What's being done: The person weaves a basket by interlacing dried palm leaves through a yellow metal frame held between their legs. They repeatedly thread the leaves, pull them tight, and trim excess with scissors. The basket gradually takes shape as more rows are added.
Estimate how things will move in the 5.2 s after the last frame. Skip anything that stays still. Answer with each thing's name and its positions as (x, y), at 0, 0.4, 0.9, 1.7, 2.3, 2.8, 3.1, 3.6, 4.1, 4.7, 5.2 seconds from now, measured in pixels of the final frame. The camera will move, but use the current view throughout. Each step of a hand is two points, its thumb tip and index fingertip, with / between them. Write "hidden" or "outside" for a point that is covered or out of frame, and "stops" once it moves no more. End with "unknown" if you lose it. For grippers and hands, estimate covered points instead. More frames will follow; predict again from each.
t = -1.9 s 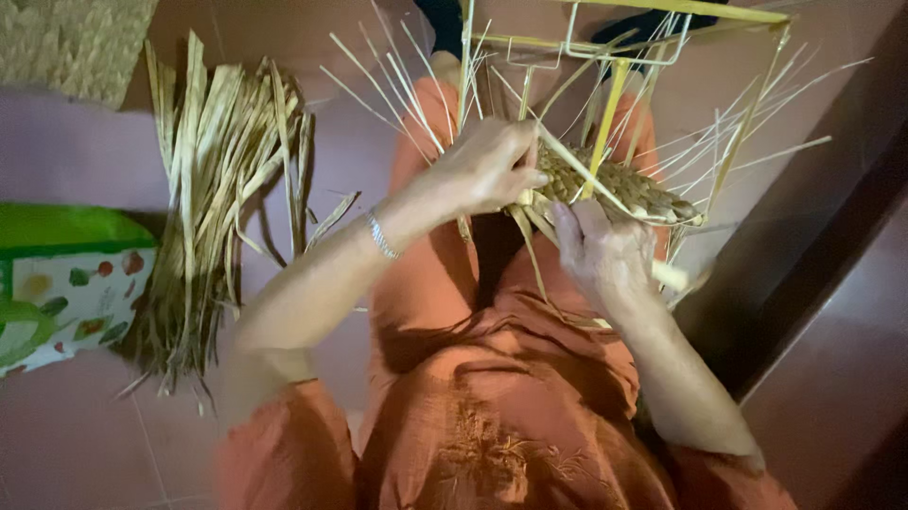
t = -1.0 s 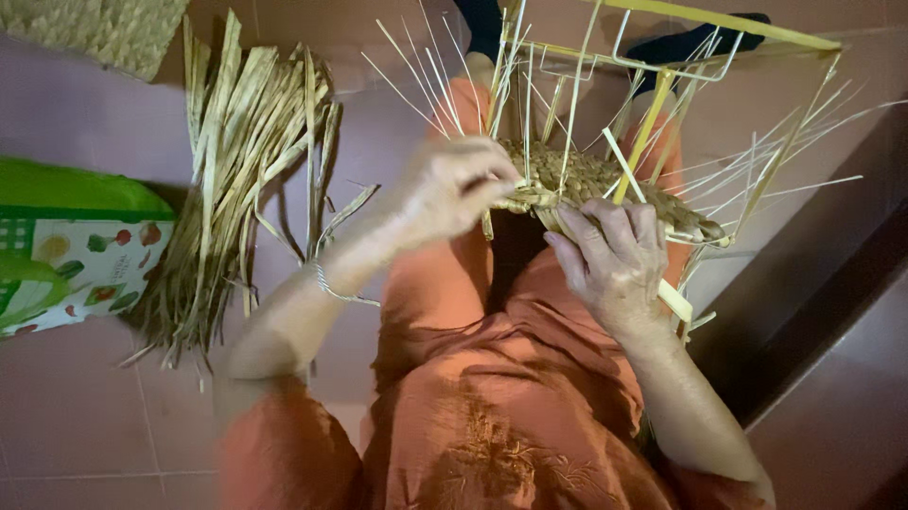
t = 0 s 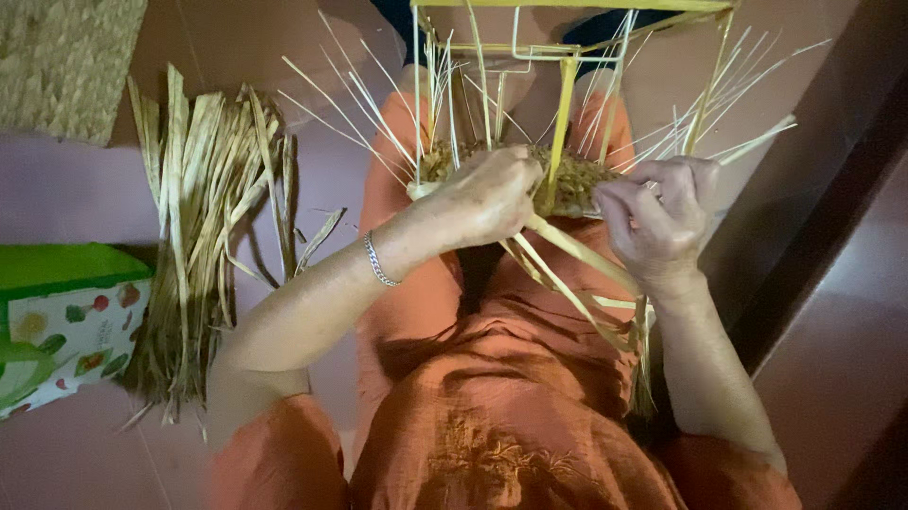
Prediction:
partly woven basket on yellow metal frame: (560, 135) (555, 122) (557, 121) (562, 133) (554, 130) (546, 126) (553, 118) (554, 129) stops
left hand: (516, 196)/(518, 194) (519, 174)/(515, 176) (525, 172)/(522, 178) (529, 231)/(530, 203) (518, 190)/(511, 188) (516, 182)/(510, 176) (519, 182)/(512, 175) (523, 183)/(516, 188) (518, 201)/(516, 206) (522, 191)/(504, 201) (484, 188)/(470, 203)
right hand: (597, 180)/(610, 191) (597, 223)/(602, 226) (536, 268)/(534, 236) (596, 182)/(597, 167) (565, 239)/(564, 234) (611, 208)/(593, 216) (598, 223)/(603, 216) (595, 140)/(594, 137) (630, 214)/(631, 209) (618, 216)/(628, 210) (597, 214)/(605, 206)

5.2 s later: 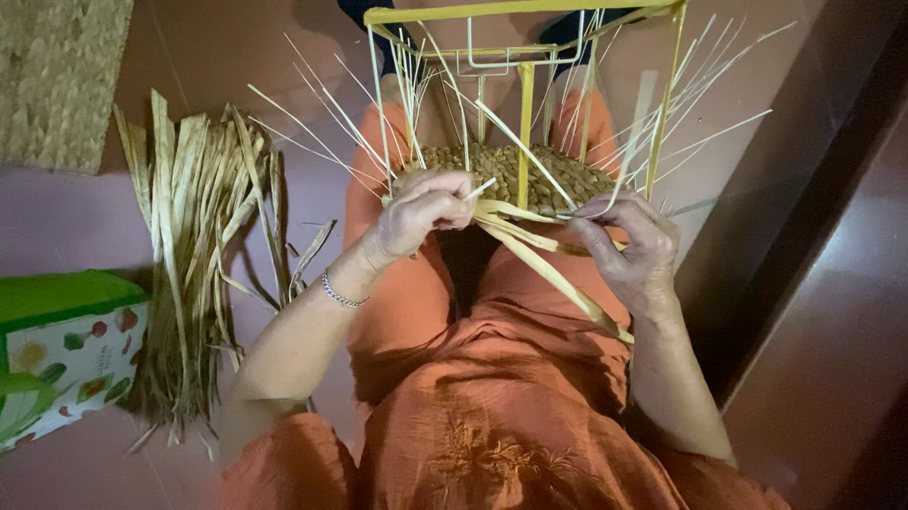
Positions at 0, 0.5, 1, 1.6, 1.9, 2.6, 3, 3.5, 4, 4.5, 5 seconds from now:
left hand: (461, 201)/(448, 217) (423, 206)/(412, 217) (473, 165)/(479, 179) (515, 110)/(514, 117) (488, 219)/(490, 171) (513, 207)/(511, 203) (512, 193)/(504, 195) (515, 203)/(501, 197) (498, 216)/(489, 208) (502, 193)/(494, 187) (510, 183)/(496, 180)
right hand: (576, 220)/(582, 212) (582, 227)/(585, 215) (567, 193)/(565, 185) (564, 170)/(564, 164) (577, 210)/(571, 179) (591, 186)/(618, 129) (622, 205)/(638, 212) (558, 227)/(560, 215) (559, 242)/(559, 225) (562, 222)/(569, 223) (550, 275)/(571, 255)

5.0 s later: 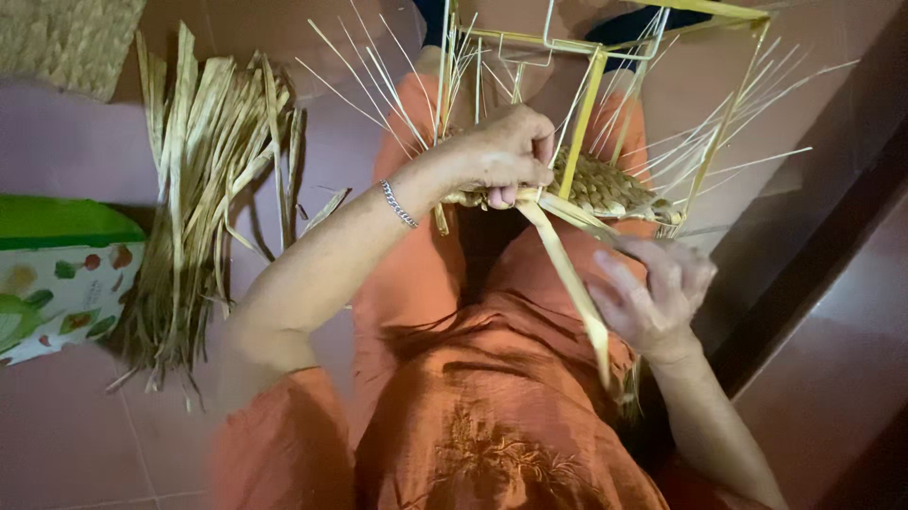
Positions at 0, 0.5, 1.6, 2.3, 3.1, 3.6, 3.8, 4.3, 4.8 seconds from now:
partly woven basket on yellow metal frame: (582, 130) (580, 126) (568, 131) (579, 131) (572, 125) (570, 130) (573, 108) (572, 128) (572, 135)
left hand: (547, 174)/(534, 168) (533, 170)/(524, 152) (541, 166)/(547, 172) (528, 220)/(550, 188) outside (559, 94)/(555, 78) (509, 41)/(524, 36) (517, 132)/(519, 94) (544, 219)/(555, 177)
right hand: (575, 271)/(604, 253) (633, 188)/(624, 176) (587, 148)/(598, 104) (604, 199)/(609, 189) (611, 169)/(620, 134) (649, 197)/(666, 188) (673, 205)/(737, 177) (636, 246)/(621, 248) (633, 267)/(614, 255)

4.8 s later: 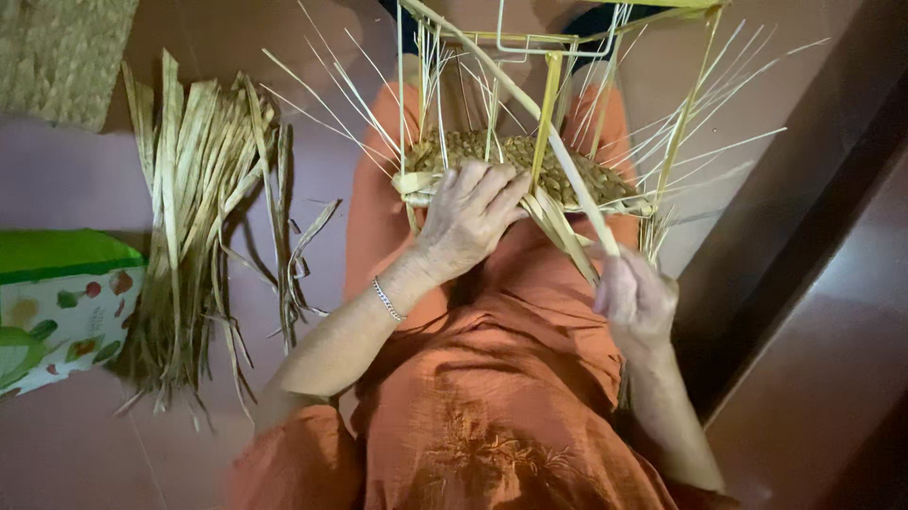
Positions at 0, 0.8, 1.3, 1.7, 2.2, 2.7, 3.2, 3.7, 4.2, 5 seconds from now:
partly woven basket on yellow metal frame: (543, 130) (530, 113) (523, 110) (527, 116) (528, 109) (528, 118) (530, 107) (527, 121) (534, 96) (538, 100)
left hand: (523, 216)/(529, 174) (509, 201)/(512, 176) (581, 180)/(576, 191) (538, 196)/(561, 191) (538, 198)/(556, 190) (533, 191)/(526, 157) (564, 211)/(576, 164) (536, 179)/(526, 171) (568, 129)/(561, 118) (395, 179)/(397, 157)
right hand: (617, 257)/(597, 247) (820, 350)/(752, 319) (562, 266)/(581, 232) (589, 270)/(603, 241) (600, 228)/(604, 201) (552, 229)/(548, 216) (606, 198)/(626, 178) (587, 204)/(612, 217) (624, 213)/(633, 208) (562, 193)/(570, 178)

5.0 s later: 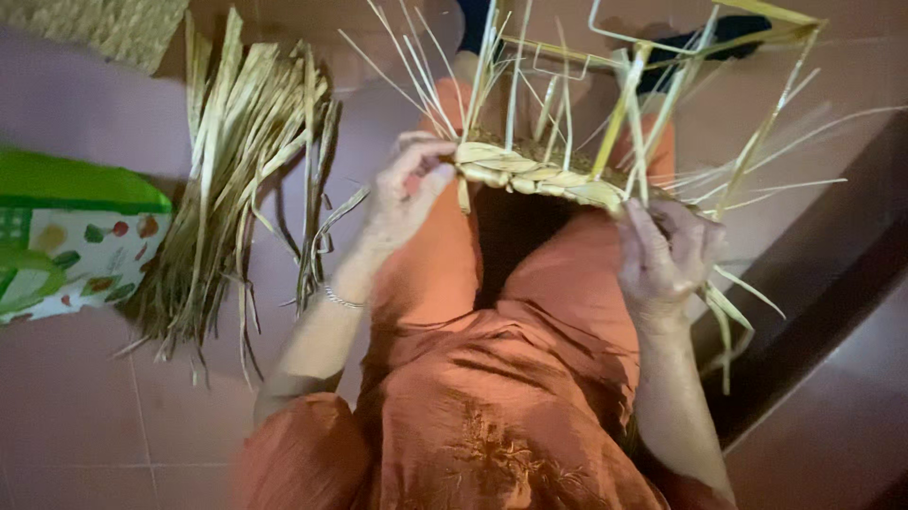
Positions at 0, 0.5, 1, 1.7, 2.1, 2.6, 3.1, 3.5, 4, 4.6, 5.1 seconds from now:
partly woven basket on yellow metal frame: (613, 120) (618, 112) (586, 128) (588, 132) (597, 139) (579, 131) (606, 124) (615, 118) (606, 110) stops
black scissors: hidden hidden (645, 277) (675, 346) (696, 395) (794, 472) (609, 310) (548, 262) (516, 246) (584, 280) (524, 236)
long dried palm leaf strip: hidden hidden hidden hidden hidden hidden hidden hidden (287, 174) (287, 174) (296, 135)
short palm leaf stub: (464, 195) (469, 204) hidden hidden (442, 183) (423, 173) (451, 181) (472, 187) (472, 189) (404, 213) (360, 228)
left hand: (453, 173)/(458, 152) (462, 187)/(450, 174) (422, 183)/(423, 191) (425, 186)/(430, 192) (435, 193)/(440, 198) (412, 183)/(414, 184) (439, 195)/(438, 196) (460, 201)/(462, 212) (463, 201)/(466, 211) (320, 191)/(318, 197) (313, 177)/(313, 173)
right hand: (615, 216)/(629, 203) (651, 215)/(660, 204) (734, 346)/(727, 343) (638, 292)/(647, 292) (682, 355)/(679, 357) (752, 455)/(747, 472) (647, 366)/(596, 305) (583, 292)/(547, 267) (535, 253)/(509, 243) (587, 308)/(588, 266) (522, 252)/(534, 223)

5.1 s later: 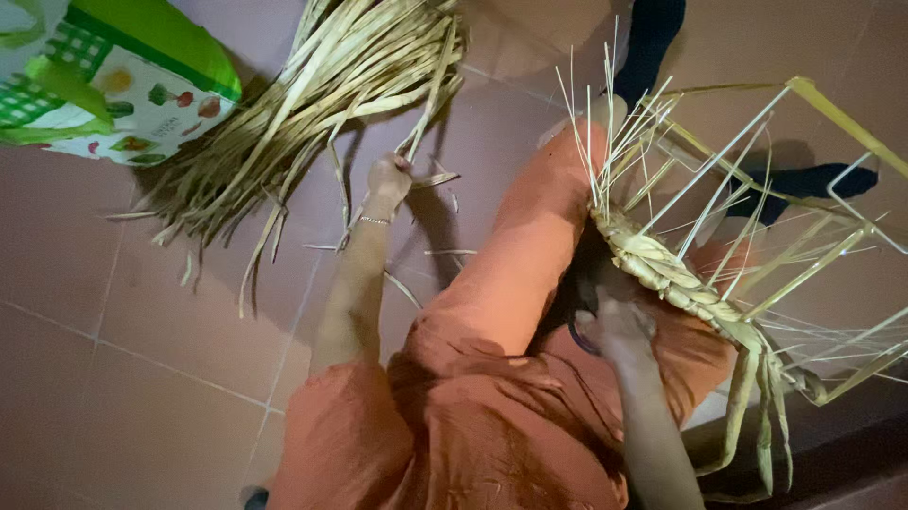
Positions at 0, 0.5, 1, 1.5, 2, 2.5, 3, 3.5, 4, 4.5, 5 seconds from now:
partly woven basket on yellow metal frame: (773, 255) (773, 255) (773, 255) (773, 255) (773, 255) (769, 259) (759, 251) (753, 249) (740, 243) (730, 232) (728, 235)
long dried palm leaf strip: (428, 106) (467, 128) (544, 261) (642, 358) (578, 393) outside outside outside outside (872, 473) (867, 487)
left hand: (415, 149)/(413, 143) (436, 176)/(443, 177) (469, 277)/(466, 267) (566, 344)/(585, 319) (656, 373)/(648, 369) (720, 352)/(744, 337) (738, 345)/(740, 346) (726, 365)/(728, 366) (744, 317)/(786, 283) (721, 310)/(729, 310) (744, 325)/(756, 334)
right hand: (579, 315)/(598, 292) (558, 300)/(576, 279) (586, 306)/(582, 282) (666, 333)/(667, 321) (717, 363)/(699, 349) outside (814, 416)/(822, 414) (737, 347)/(751, 362) (708, 377)/(770, 382) (678, 391)/(697, 386) (718, 420)/(705, 404)

